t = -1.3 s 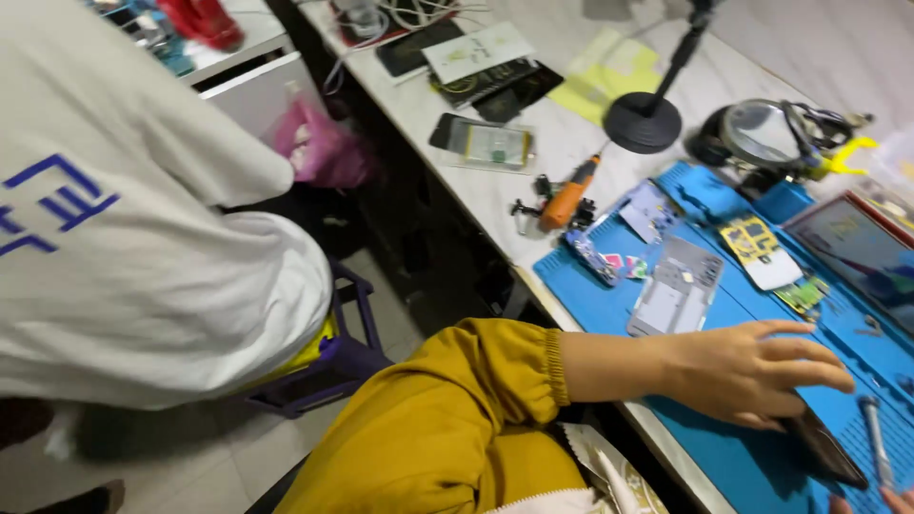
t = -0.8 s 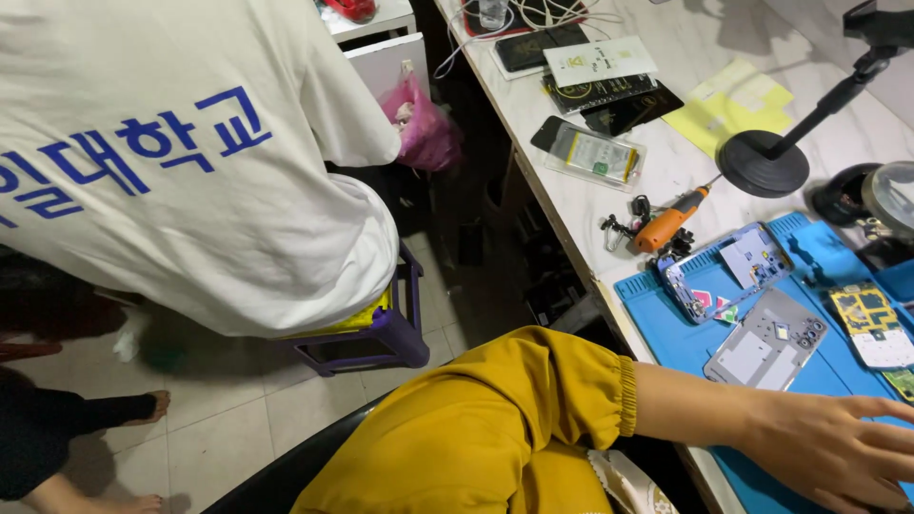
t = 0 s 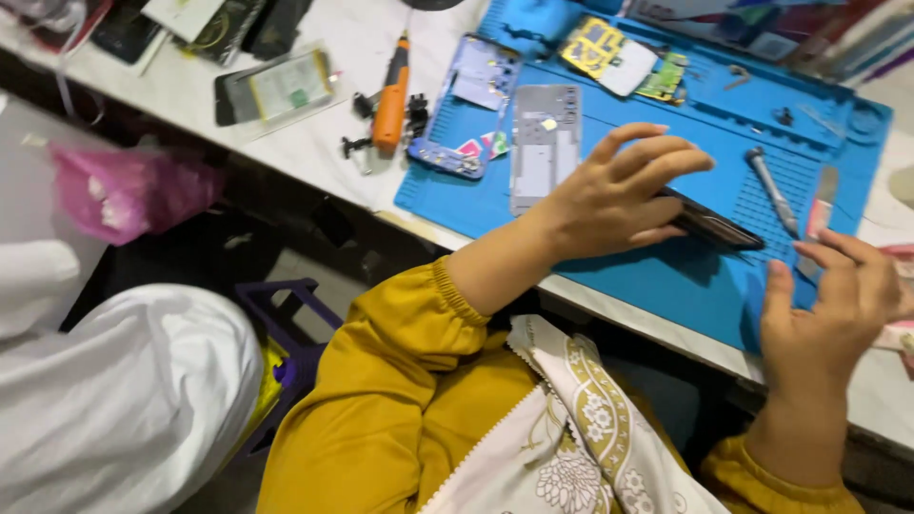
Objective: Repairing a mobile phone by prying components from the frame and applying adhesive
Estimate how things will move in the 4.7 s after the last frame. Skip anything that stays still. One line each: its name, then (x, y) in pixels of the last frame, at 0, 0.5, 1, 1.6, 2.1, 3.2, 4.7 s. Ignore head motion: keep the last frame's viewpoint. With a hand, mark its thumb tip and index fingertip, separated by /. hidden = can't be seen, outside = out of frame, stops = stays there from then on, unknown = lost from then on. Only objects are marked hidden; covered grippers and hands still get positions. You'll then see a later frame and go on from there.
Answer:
black mobile phone: (703, 220) (713, 220) (718, 208) (715, 220) (719, 219) (703, 206) (698, 185)
flat metal pry tool with red label: (820, 217) (820, 217) (822, 209) (901, 192) (769, 253) (712, 216) (703, 194)
left hand: (694, 227)/(665, 212) (704, 225)/(663, 216) (689, 222)/(674, 191) (687, 226)/(658, 215) (689, 224)/(649, 226) (694, 224)/(657, 218) (675, 198)/(647, 203)
right hand: (781, 259)/(801, 248) (846, 257)/(854, 238) (806, 222)/(831, 189) outside (768, 274)/(799, 265) (732, 233)/(714, 237) (716, 202)/(715, 206)

